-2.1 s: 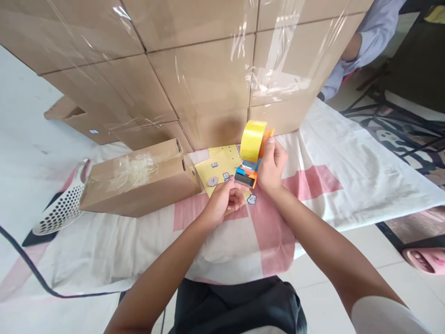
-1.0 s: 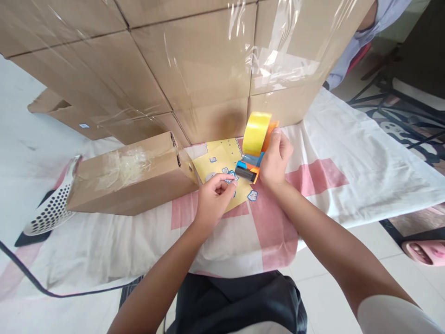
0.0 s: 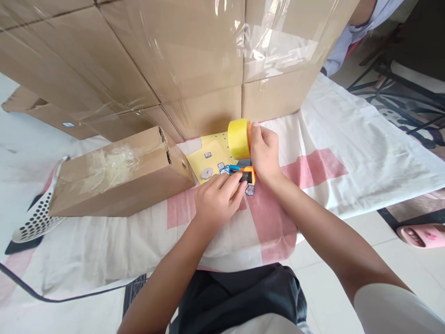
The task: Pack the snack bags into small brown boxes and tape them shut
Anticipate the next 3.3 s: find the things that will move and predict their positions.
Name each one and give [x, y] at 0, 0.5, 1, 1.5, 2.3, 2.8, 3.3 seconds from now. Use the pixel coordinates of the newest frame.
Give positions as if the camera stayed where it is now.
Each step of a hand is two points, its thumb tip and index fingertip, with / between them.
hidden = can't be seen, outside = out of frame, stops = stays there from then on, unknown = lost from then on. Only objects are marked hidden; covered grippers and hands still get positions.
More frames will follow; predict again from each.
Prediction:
orange and blue tape dispenser with yellow roll: [241, 150] [240, 148] [240, 151] [249, 143] [253, 147] [261, 141] [263, 145]
strip of clear tape: hidden hidden hidden hidden [249, 186] [254, 191] [260, 185]
left hand: [243, 183]/[241, 177] [237, 182]/[240, 184] [242, 186]/[242, 190] [240, 178]/[241, 192] [254, 184]/[252, 203] [251, 208]/[248, 228] [253, 194]/[246, 212]
right hand: [256, 114]/[259, 143] [252, 115]/[257, 143] [252, 119]/[256, 145] [274, 112]/[268, 141] [270, 110]/[272, 140] [277, 110]/[274, 132] [265, 123]/[270, 133]

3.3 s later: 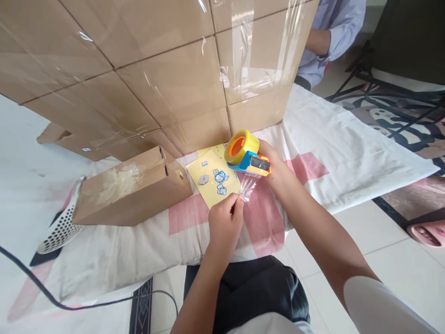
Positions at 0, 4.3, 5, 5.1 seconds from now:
orange and blue tape dispenser with yellow roll: [246, 154] [259, 157] [280, 139] [281, 138]
strip of clear tape: [246, 188] [219, 210] [178, 214] [175, 210]
left hand: [240, 197]/[235, 214] [208, 216]/[200, 229] [174, 228]/[171, 245] [170, 228]/[168, 246]
right hand: [246, 135]/[250, 144] [287, 123]/[280, 145] [297, 116]/[297, 128] [295, 118]/[300, 125]

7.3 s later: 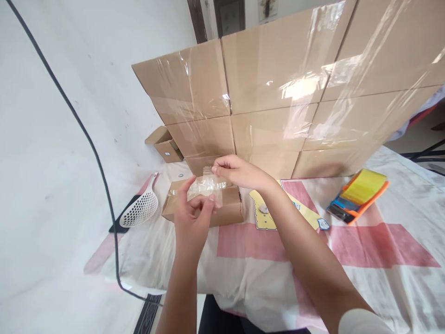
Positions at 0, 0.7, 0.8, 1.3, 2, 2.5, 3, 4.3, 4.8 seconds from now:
yellow sticker sheet: [296, 209] [296, 209] [296, 209] [296, 209] [296, 209] [296, 209] [296, 209] [275, 204] [274, 204]
left hand: [214, 195]/[195, 177] [216, 196]/[217, 198] [216, 198]/[217, 198] [222, 211]/[222, 195] [222, 203]/[221, 189] [284, 220]/[292, 224] [274, 216]/[279, 220] [275, 221]/[281, 225] [283, 227]/[288, 224]
right hand: [212, 170]/[226, 177] [216, 183]/[222, 184] [216, 185]/[220, 173] [238, 155]/[247, 142] [298, 205]/[289, 203] [289, 207]/[286, 206] [291, 213]/[287, 214] [291, 221]/[289, 219] [293, 209]/[293, 212]

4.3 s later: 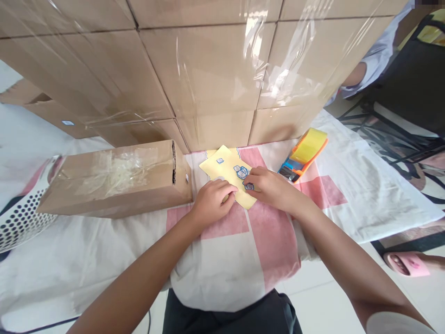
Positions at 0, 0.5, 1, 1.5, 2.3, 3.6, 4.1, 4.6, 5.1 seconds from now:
small brown cardboard box: [118, 180] [118, 180] [118, 180] [118, 180] [118, 180] [127, 182] [126, 182] [129, 182] [124, 185]
small blue and white sticker: [248, 186] [248, 177] [237, 183] [233, 182] [231, 182] [190, 177] [188, 178] [189, 181] [183, 194]
yellow sticker sheet: [231, 175] [230, 175] [234, 191] stops
left hand: [231, 193]/[237, 196] [240, 198]/[244, 193] [230, 180]/[228, 188] [231, 185]/[226, 183] [227, 183]/[224, 180] [75, 197]/[69, 180] [76, 197]/[73, 182] [77, 198]/[76, 184] [132, 208]/[109, 191]
right hand: [248, 189]/[245, 187] [249, 178]/[248, 181] [243, 185]/[239, 188] [238, 186]/[234, 184] [246, 177]/[245, 181] [184, 179]/[191, 182] [184, 180]/[192, 183] [186, 185]/[181, 155] [182, 192]/[180, 170]

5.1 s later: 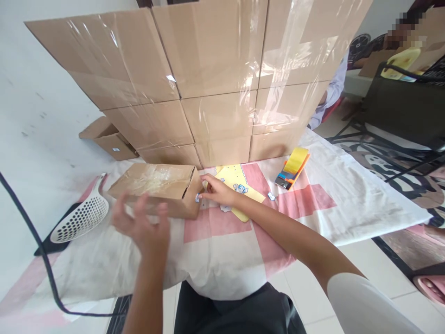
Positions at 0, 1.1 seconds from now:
left hand: [166, 202]/[155, 189] [195, 198]/[183, 189]

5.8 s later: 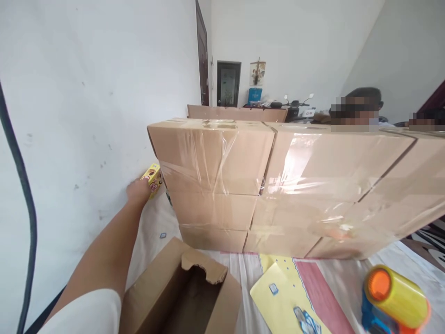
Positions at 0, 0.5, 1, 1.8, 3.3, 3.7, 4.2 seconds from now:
orange and blue tape dispenser with yellow roll: [395, 301] [395, 301] [395, 301] [395, 301] [395, 301] [395, 301] [387, 306]
small brown cardboard box: [186, 295] [186, 295] [186, 295] outside outside hidden hidden
yellow snack box: [152, 178] [98, 329] outside outside hidden hidden hidden
left hand: [157, 181]/[152, 177] outside outside outside outside outside outside

